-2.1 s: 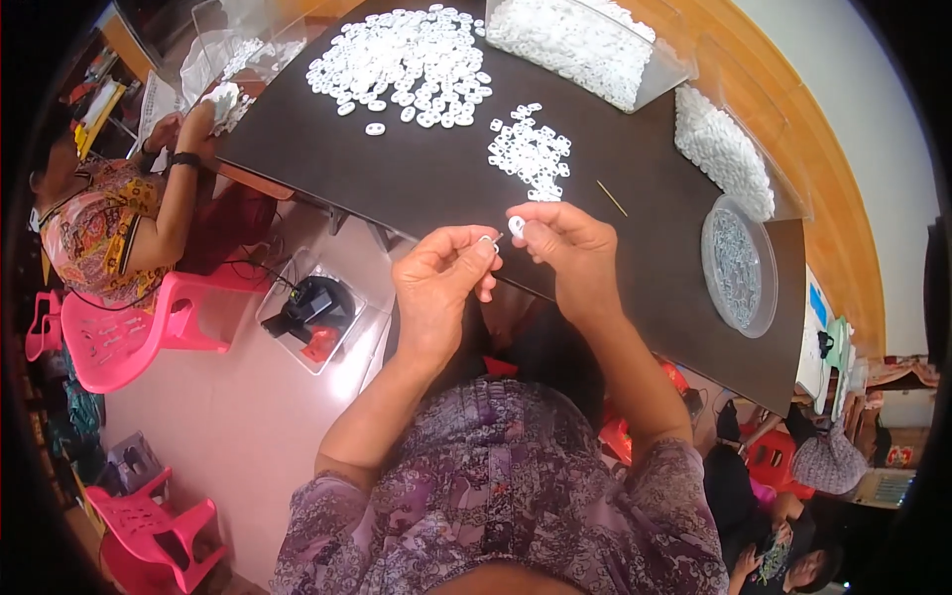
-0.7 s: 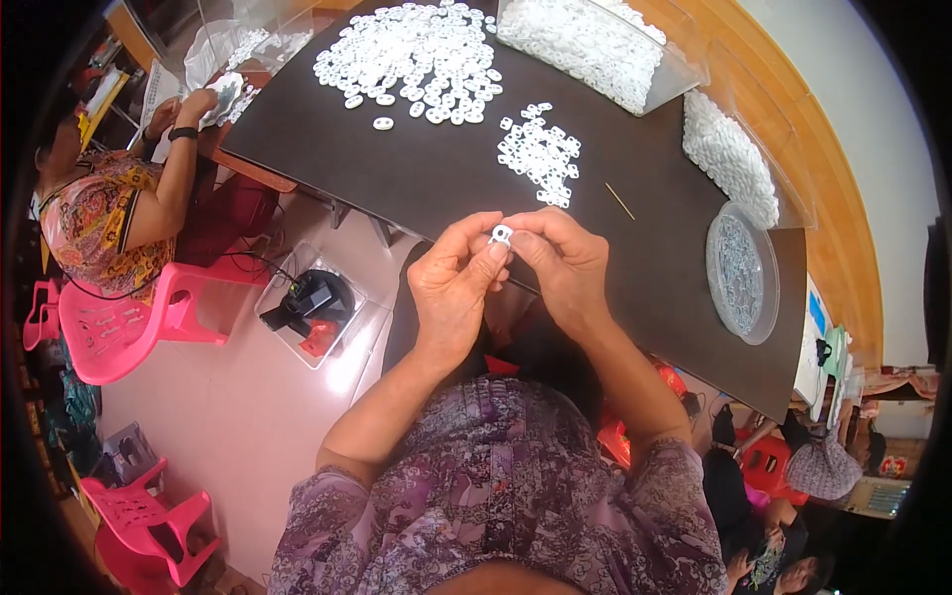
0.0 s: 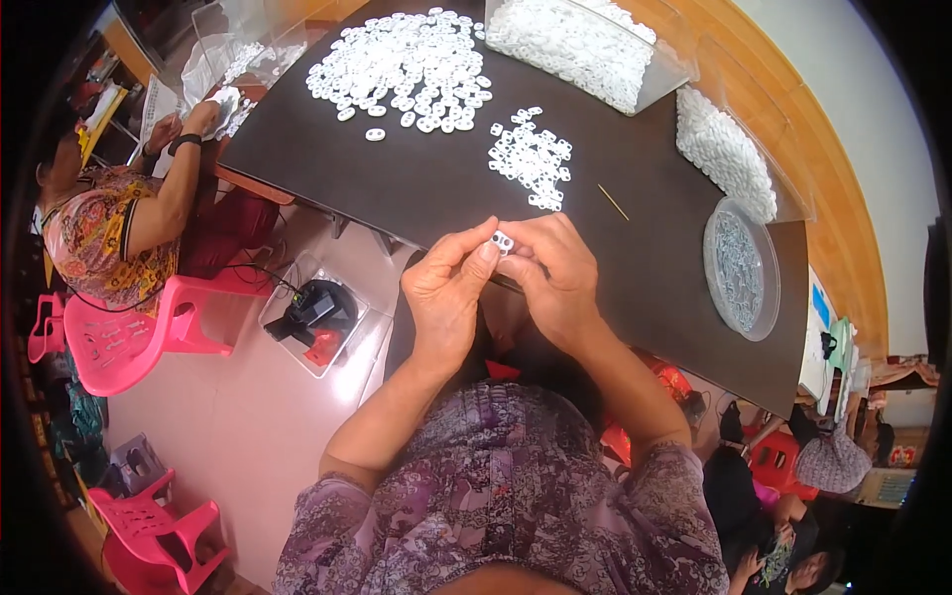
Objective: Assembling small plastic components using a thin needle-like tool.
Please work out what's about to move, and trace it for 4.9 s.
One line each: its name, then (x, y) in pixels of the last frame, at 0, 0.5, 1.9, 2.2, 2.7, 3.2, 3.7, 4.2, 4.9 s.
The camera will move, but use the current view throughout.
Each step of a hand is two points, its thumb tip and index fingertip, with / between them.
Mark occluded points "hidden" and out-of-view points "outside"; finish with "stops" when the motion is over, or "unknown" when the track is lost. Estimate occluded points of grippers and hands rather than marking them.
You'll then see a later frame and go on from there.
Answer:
white oval plastic shell: (501, 241) (496, 241) (528, 227) hidden hidden hidden hidden hidden hidden
white oval plastic shell: (375, 135) (375, 135) (375, 135) (375, 135) (375, 135) (375, 135) (375, 135) (375, 135) (419, 150)
pile of small white plastic inserts: (530, 158) (530, 158) (530, 158) (530, 158) (530, 158) (522, 163) (525, 151) (554, 152) (580, 160)
left hand: (490, 247)/(491, 222) (487, 249)/(489, 224) (496, 250)/(499, 213) outside unknown
right hand: (504, 256)/(504, 225) (495, 262)/(506, 230) (538, 235)/(542, 225) (749, 130)/(750, 124) (697, 123)/(703, 112) (487, 152)/(518, 108) (489, 162)/(518, 134) (517, 160)/(531, 142) (511, 174)/(527, 148)

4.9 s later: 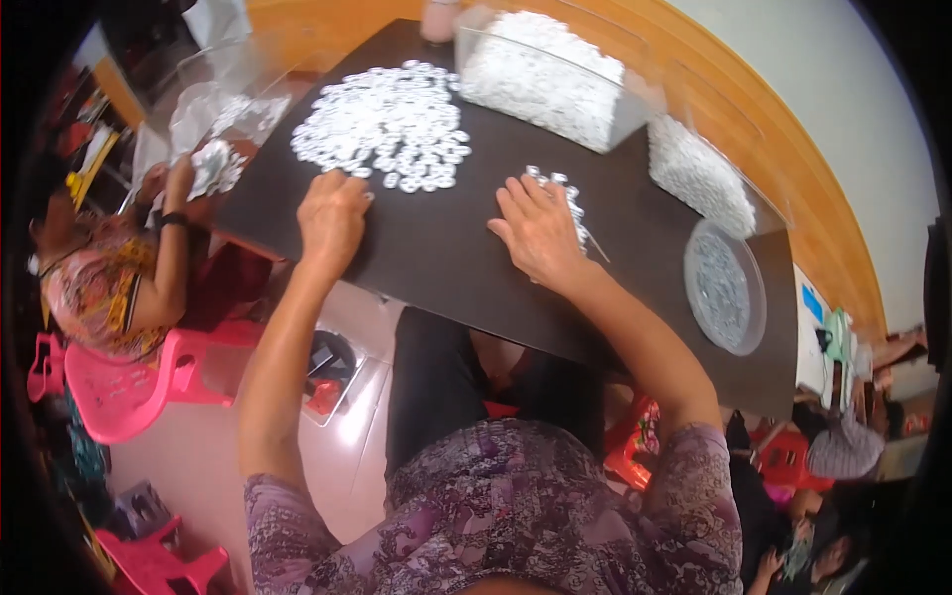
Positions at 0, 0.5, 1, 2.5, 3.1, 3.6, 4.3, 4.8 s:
white oval plastic shell: (407, 210) (435, 219) (484, 245) (490, 241) hidden hidden hidden (489, 234)
small white plastic insert: hidden hidden (667, 198) (667, 198) hidden hidden hidden (562, 280)
left hand: (362, 197)/(359, 197) (431, 223)/(425, 217) (480, 247)/(479, 237) (484, 236)/(487, 223) (657, 202)/(659, 201) (654, 214)/(656, 213) (637, 216)/(633, 210) (558, 278)/(558, 279)
right hand: (493, 225)/(507, 198) (606, 217)/(605, 209) (598, 244)/(601, 241) (618, 252)/(618, 245) (630, 288)/(631, 278) (628, 287)/(630, 279) (633, 274)/(638, 267) (575, 289)/(577, 280)

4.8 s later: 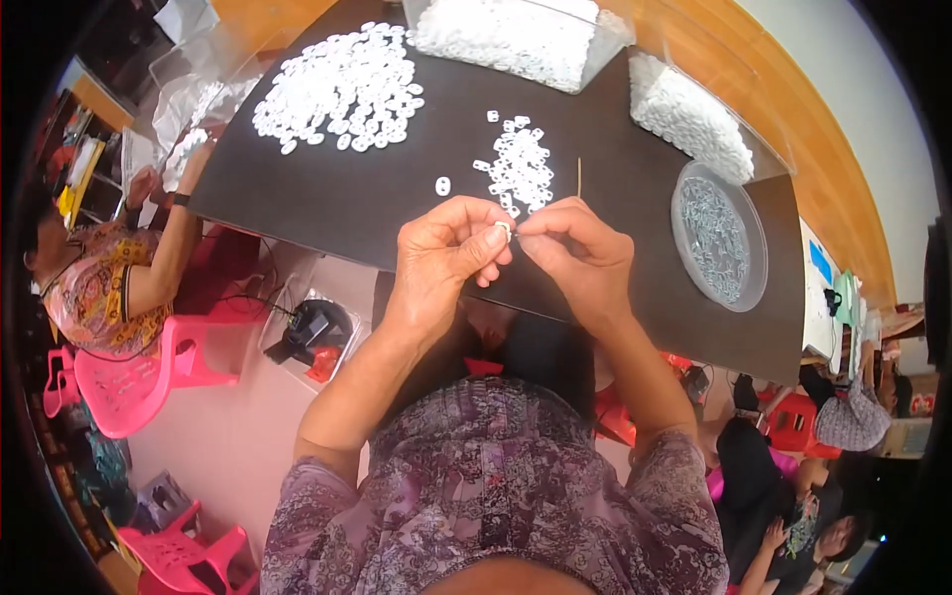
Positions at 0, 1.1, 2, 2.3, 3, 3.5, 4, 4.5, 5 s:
white oval plastic shell: (442, 186) (442, 186) (442, 186) (442, 186) (442, 186) (445, 193) (453, 219) (442, 230) (446, 230)
small white plastic insert: (503, 229) (447, 252) (440, 256) (437, 256) (418, 246) (420, 244) (422, 243) (421, 237) (422, 245)
left hand: (504, 227)/(508, 229) (450, 255)/(452, 250) (444, 259)/(444, 258) (442, 259)/(447, 262) (420, 242)/(429, 243) unknown
right hand: (531, 240)/(530, 229) (473, 254)/(474, 232) (463, 252)/(461, 248) (452, 254)/(457, 256) (500, 192)/(487, 180) (458, 197)/(447, 184) (457, 202)/(452, 218) (451, 226)/(433, 221) (454, 224)/(443, 222)

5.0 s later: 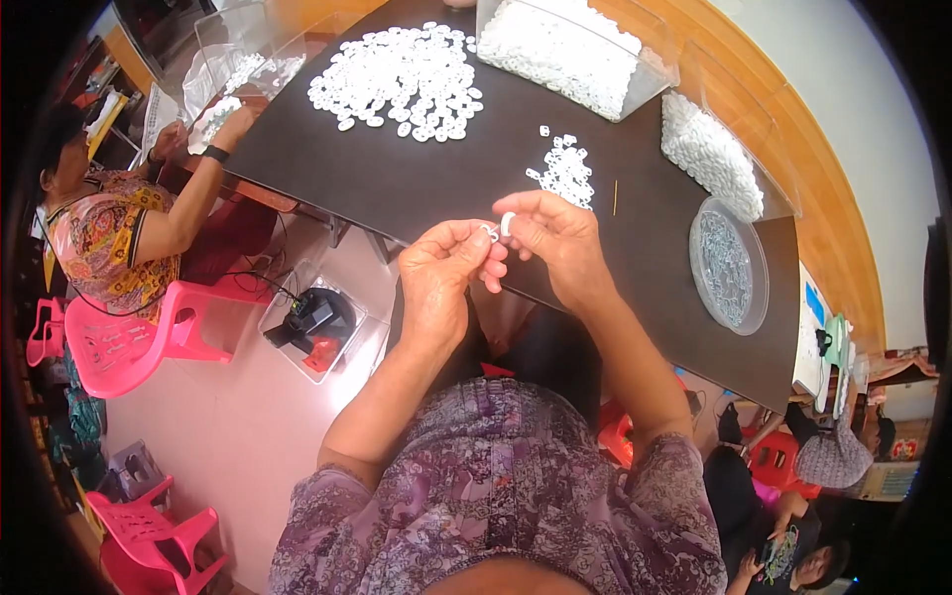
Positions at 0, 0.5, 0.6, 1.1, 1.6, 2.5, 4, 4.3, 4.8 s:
right hand: (514, 219)/(503, 216) (518, 217)/(509, 210) (518, 217)/(509, 209) (513, 220)/(505, 211) (509, 223)/(503, 216) (511, 236)/(505, 223) (496, 246)/(503, 219) stops

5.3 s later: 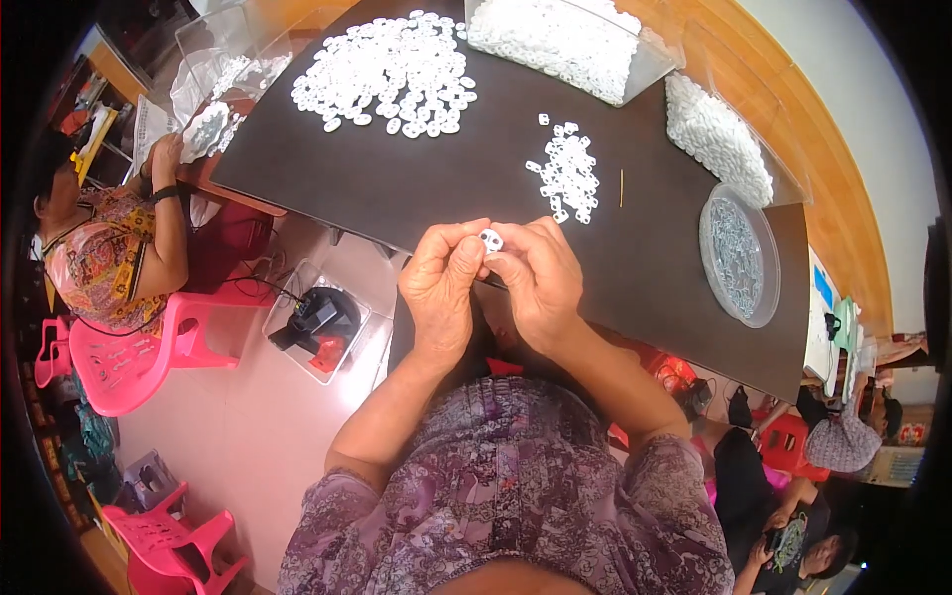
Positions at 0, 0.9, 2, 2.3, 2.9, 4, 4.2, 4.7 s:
white oval plastic shell: (491, 239) (481, 249) (478, 258) (476, 261) (480, 256) hidden hidden hidden
small white plastic insert: hidden (534, 166) (534, 166) (534, 166) (534, 166) (534, 166) (534, 166) (517, 178)
left hand: (476, 241)/(483, 228) (466, 248)/(470, 239) (454, 257)/(464, 255) (455, 261)/(462, 255) (460, 257)/(468, 250) (472, 216)/(475, 197) (502, 190)/(506, 177) (513, 168)/(517, 164)
right hand: (486, 259)/(500, 232) (474, 262)/(490, 234) (465, 266)/(483, 243) (464, 268)/(482, 251) (472, 260)/(489, 245) (768, 121)/(767, 115) (779, 124)/(780, 121) (651, 141)/(651, 135)

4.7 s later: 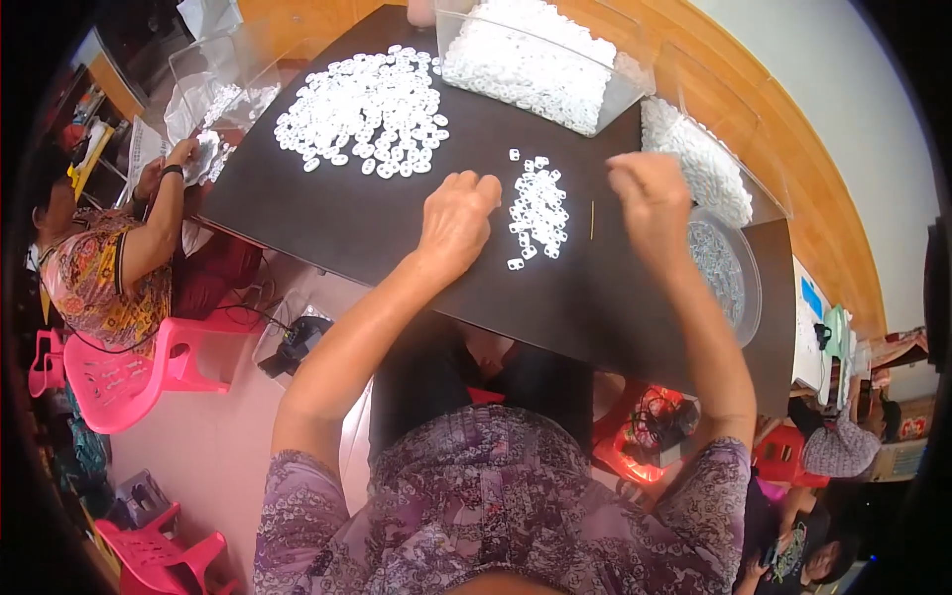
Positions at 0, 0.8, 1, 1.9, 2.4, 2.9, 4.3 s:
small white plastic insert: (490, 214) (457, 237) (450, 237) (423, 241) (422, 241) (450, 243) (433, 247)
bunch of white oval plastic shells: hidden (403, 153) (403, 153) (406, 139) (446, 174) stops
left hand: (487, 203)/(491, 200) (449, 242)/(450, 233) (439, 238)/(444, 232) (408, 239)/(414, 235) (409, 239)/(415, 238) (439, 239)/(444, 239) (431, 242)/(434, 242)
right hand: (621, 173)/(621, 166) (468, 236)/(462, 242) (456, 241)/(454, 248) (397, 183)/(384, 160) (486, 172)/(475, 150) (558, 162)/(556, 157) (684, 270)/(686, 261)

